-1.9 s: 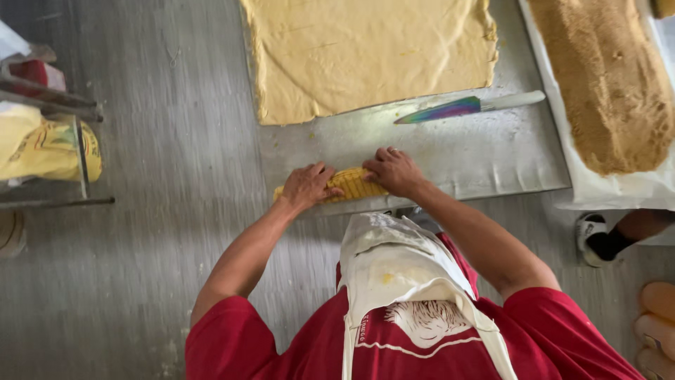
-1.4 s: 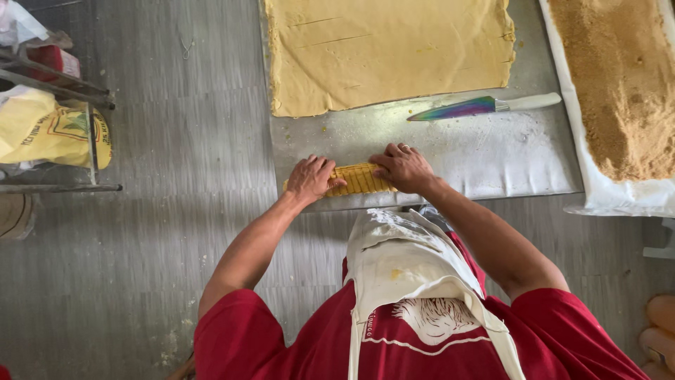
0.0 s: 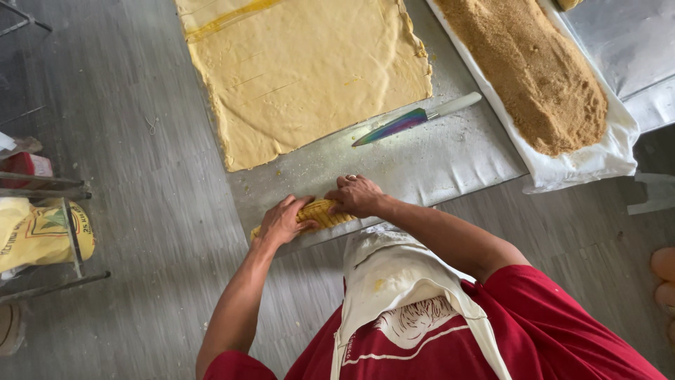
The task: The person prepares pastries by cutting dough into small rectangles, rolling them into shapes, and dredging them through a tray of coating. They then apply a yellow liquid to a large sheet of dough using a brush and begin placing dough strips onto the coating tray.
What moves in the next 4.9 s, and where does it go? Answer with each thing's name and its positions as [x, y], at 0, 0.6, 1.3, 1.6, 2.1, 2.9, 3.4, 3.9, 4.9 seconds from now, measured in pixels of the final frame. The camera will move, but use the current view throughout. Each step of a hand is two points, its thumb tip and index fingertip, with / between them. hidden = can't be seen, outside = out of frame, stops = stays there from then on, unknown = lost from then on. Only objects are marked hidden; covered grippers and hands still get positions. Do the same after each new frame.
sliced dough log: [320, 214] [477, 97] [635, 26] [627, 36] [607, 34] stops
small chunk of sliced dough: [256, 232] [256, 232] [256, 232] [256, 232] [256, 232] [310, 217] [497, 69] outside hidden
left hand: [319, 226]/[311, 198] [463, 118]/[455, 91] [589, 74]/[601, 42] [595, 63]/[611, 28] [351, 184]/[318, 181] [319, 211]/[308, 210] [493, 82]/[460, 68] [521, 103]/[502, 98] [357, 61]/[337, 49]
right hand: [328, 213]/[326, 197] [498, 104]/[485, 85] [660, 39]/outside [650, 42]/[667, 5] [586, 43]/[585, 35] [357, 220]/[349, 202] [492, 88]/[482, 74] outside [454, 19]/outside

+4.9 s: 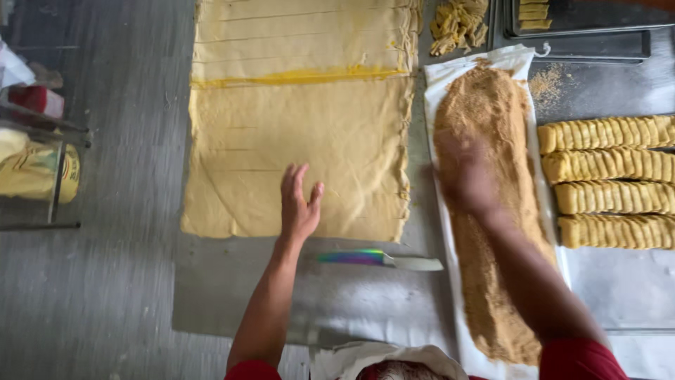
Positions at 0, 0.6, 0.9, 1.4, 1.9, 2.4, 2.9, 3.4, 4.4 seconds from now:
wide brush with orange handle: hidden outside outside outside outside outside outside [356, 61] [202, 130]
left hand: [321, 186]/[305, 166] [302, 145]/[272, 123] [300, 149]/[270, 123] [303, 153]/[274, 129] [310, 160]/[282, 138] [316, 168]/[288, 144] [318, 174]/[289, 149] [310, 198]/[294, 172] [221, 186]/[222, 184]
right hand: [438, 168]/[468, 146] [406, 58]/[412, 27] outside outside [455, 1]/outside outside outside [379, 75]/[377, 69] [232, 150]/[231, 142]

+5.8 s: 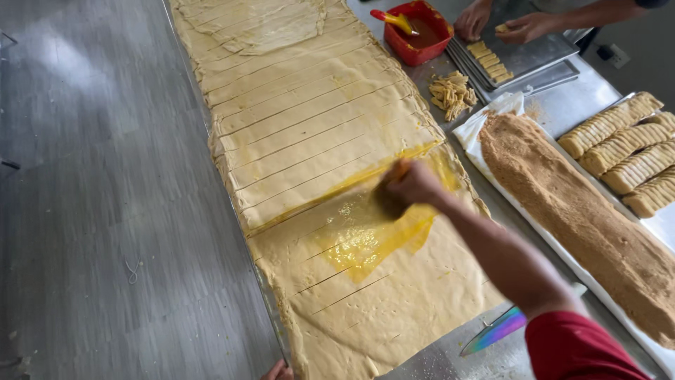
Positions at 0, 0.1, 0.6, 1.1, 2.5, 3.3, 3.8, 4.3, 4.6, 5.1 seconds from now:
wide brush with orange handle: [394, 188] [444, 163] [424, 237] [426, 290] [392, 175] [415, 174] [225, 269] [278, 294] [268, 312] [290, 252]
left hand: [293, 348]/[283, 341] [292, 347]/[282, 340] [300, 376]/[284, 373] outside outside outside outside outside outside outside
right hand: [391, 185]/[390, 181] [435, 141]/[442, 148] [423, 237]/[424, 238] [432, 296]/[419, 292] [390, 155]/[393, 161] [406, 166]/[416, 161] [234, 269]/[224, 268] [291, 294]/[280, 296] [268, 327]/[260, 320] [297, 267]/[282, 264]

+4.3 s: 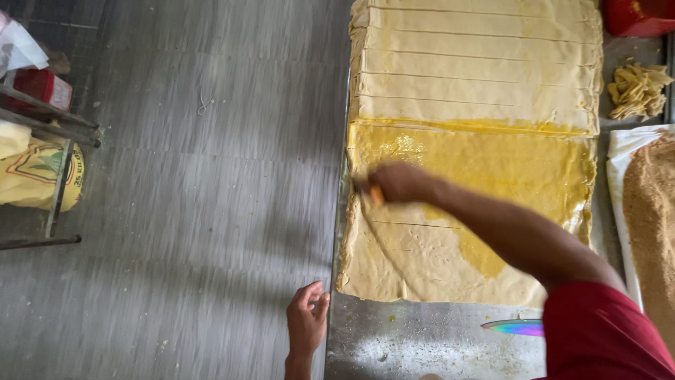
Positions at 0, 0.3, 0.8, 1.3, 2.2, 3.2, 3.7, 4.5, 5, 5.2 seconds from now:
wide brush with orange handle: [369, 190] [359, 201] [402, 156] [482, 186] [358, 292] [592, 260] [533, 273] [342, 251] [577, 134] [498, 146]
left hand: [324, 294]/[319, 283] [321, 293]/[313, 281] [316, 299]/[308, 288] [313, 315]/[305, 302] [308, 303]/[305, 292] [379, 313]/[377, 303] [421, 341]/[414, 333] [403, 333]/[390, 312] [371, 334]/[362, 307] [374, 316]/[367, 296]
right hand: [383, 195]/[369, 193] [355, 213]/[348, 204] [401, 174]/[388, 163] [451, 199]/[456, 199] [365, 295]/[357, 292] [587, 268]/[584, 267] [540, 279]/[530, 276] [351, 244]/[338, 240] [577, 102]/[587, 101] [505, 150]/[503, 136]

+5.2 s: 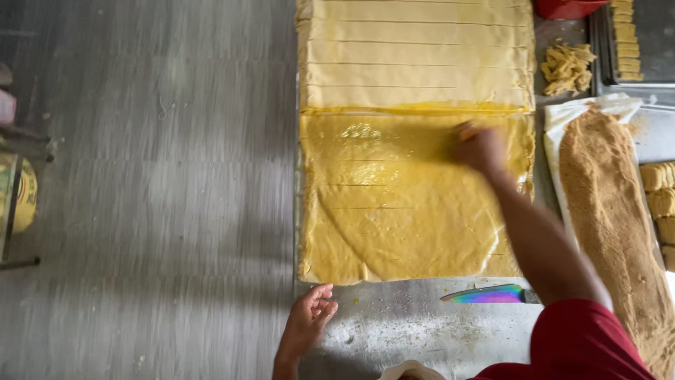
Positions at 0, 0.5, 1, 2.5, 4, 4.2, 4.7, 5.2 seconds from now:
wide brush with orange handle: [462, 139] [621, 88] outside hidden hidden hidden hidden hidden
long dough strip: hidden hidden hidden [409, 127] [433, 182] [433, 185] [539, 190] outside
left hand: [336, 305]/[331, 286] [364, 291]/[358, 279] [408, 276]/[400, 268] [363, 272]/[361, 262] [393, 129]/[408, 130] [363, 144]/[379, 143] [410, 142]/[422, 125] outside
right hand: [469, 143]/[466, 129] [589, 99]/[597, 93] outside [523, 115]/[532, 107] [504, 224]/[495, 207] [528, 224]/[526, 213] [627, 229]/[654, 220] outside

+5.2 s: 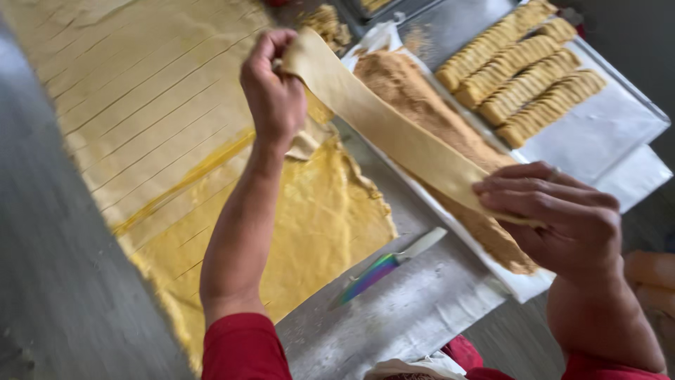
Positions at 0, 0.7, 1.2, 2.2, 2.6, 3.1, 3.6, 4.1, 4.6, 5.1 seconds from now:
long dough strip: [395, 137] [423, 50] [446, 156] [433, 161] [438, 167] [459, 164] [391, 276] [367, 318] [370, 329] [361, 341]
left hand: [296, 46]/[297, 42] outside [421, 163]/[423, 117] [370, 98]/[387, 90] [371, 94]/[374, 91] [386, 118]/[383, 124] [313, 312]/[304, 310] [327, 378]/[302, 364] [375, 348]/[364, 321] outside/[280, 375]
right hand: [479, 206]/[483, 193] [517, 103]/[520, 92] [542, 254]/[532, 242] [503, 245]/[513, 227] [509, 237]/[518, 231] [516, 211]/[514, 206] [462, 246]/[460, 235] [462, 292]/[457, 276] [451, 301]/[441, 266] [422, 323]/[398, 296]

